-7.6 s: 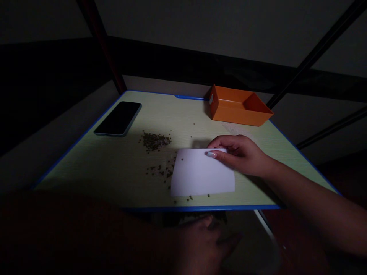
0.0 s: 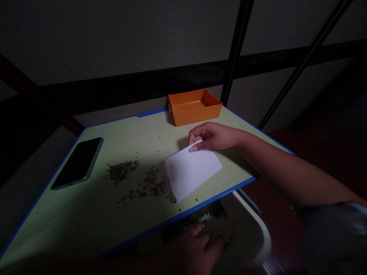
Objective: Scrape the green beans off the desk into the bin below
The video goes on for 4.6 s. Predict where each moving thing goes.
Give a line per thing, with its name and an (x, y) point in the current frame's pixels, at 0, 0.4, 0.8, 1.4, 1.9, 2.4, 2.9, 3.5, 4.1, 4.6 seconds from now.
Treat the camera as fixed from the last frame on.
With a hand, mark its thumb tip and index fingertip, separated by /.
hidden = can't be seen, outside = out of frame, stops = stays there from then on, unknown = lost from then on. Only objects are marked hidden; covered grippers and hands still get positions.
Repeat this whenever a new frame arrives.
white plastic scraper: (192, 170) (188, 154) (192, 154) (194, 157) (200, 160) (201, 157) (201, 155) (201, 159) stops
left hand: (225, 270)/(224, 237) (228, 273)/(224, 239) outside/(225, 238) outside/(225, 241) outside/(256, 267) outside/(263, 274) outside outside/(264, 274) outside outside
right hand: (191, 153)/(192, 150) (189, 139)/(193, 135) (191, 139)/(195, 137) (193, 144)/(196, 139) (197, 144)/(202, 141) (197, 143)/(202, 138) (198, 141)/(202, 138) (198, 144)/(202, 140) stops

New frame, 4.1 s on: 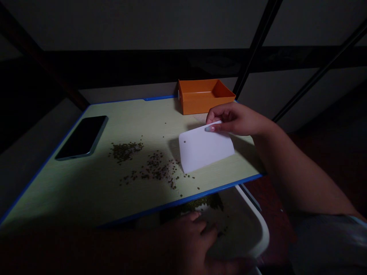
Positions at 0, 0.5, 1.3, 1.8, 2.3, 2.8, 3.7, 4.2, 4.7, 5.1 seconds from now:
white plastic scraper: (205, 147) (207, 149) (204, 151) (205, 155) (205, 167) (203, 172) (203, 174) (201, 163) (196, 156) (196, 142)
left hand: outside/(254, 266) outside/(256, 265) outside/(259, 264) outside/(258, 267) outside/(256, 263) outside/(248, 255) outside/(241, 257) unknown
right hand: (207, 133)/(210, 129) (206, 134)/(210, 130) (206, 137)/(211, 133) (209, 142)/(213, 138) (207, 151)/(211, 147) (204, 155)/(209, 151) (206, 157)/(206, 156) (207, 151)/(209, 149) (202, 146)/(205, 143) (201, 129)/(204, 131)

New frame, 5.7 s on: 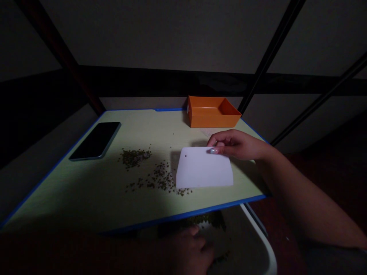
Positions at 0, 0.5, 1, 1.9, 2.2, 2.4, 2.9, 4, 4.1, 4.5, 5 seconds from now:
white plastic scraper: (204, 167) (205, 167) (205, 169) (210, 170) (210, 168) (209, 167) (208, 171) (206, 174) (207, 175) (208, 179) (204, 172)
left hand: (208, 272)/(205, 258) outside/(207, 257) outside/(206, 260) outside/(207, 258) outside/(208, 259) outside/(208, 258) outside/(208, 259) outside/(209, 261) outside/(208, 260) outside/(208, 259) outside/(208, 259)
right hand: (211, 153)/(210, 154) (211, 154)/(211, 154) (212, 156)/(211, 155) (212, 158)/(214, 157) (212, 156)/(216, 155) (211, 155)/(215, 155) (212, 158)/(214, 157) (210, 160)/(211, 159) (210, 161)/(212, 160) (210, 163)/(212, 164) (209, 159)/(210, 158)

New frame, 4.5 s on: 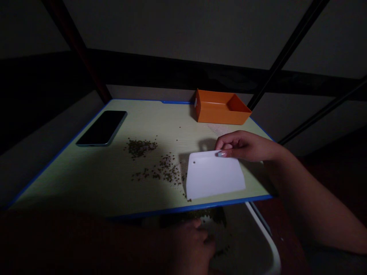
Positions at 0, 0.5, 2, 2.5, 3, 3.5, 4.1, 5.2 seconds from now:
white plastic scraper: (214, 174) (211, 167) (212, 160) (214, 163) (215, 166) (216, 165) (215, 158) (216, 164)
right hand: (218, 158)/(219, 159) (218, 153)/(218, 154) (219, 147)/(220, 149) (219, 147)/(221, 149) (221, 149)/(222, 152) (221, 149)/(222, 151) (221, 144)/(222, 147) (222, 148)/(223, 150)

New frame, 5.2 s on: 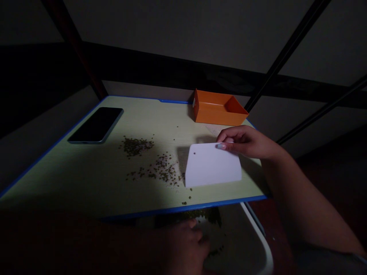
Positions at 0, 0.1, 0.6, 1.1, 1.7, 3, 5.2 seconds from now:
white plastic scraper: (213, 164) (214, 164) (211, 170) (212, 161) (214, 158) (217, 160) (212, 181)
left hand: outside/(201, 253) outside/(200, 252) outside/(200, 254) (211, 272)/(198, 264) outside/(200, 258) outside unknown
right hand: (219, 148)/(220, 151) (220, 148)/(222, 150) (215, 153)/(219, 156) (219, 145)/(221, 149) (220, 144)/(222, 146) (221, 143)/(220, 145) (215, 163)/(218, 165)

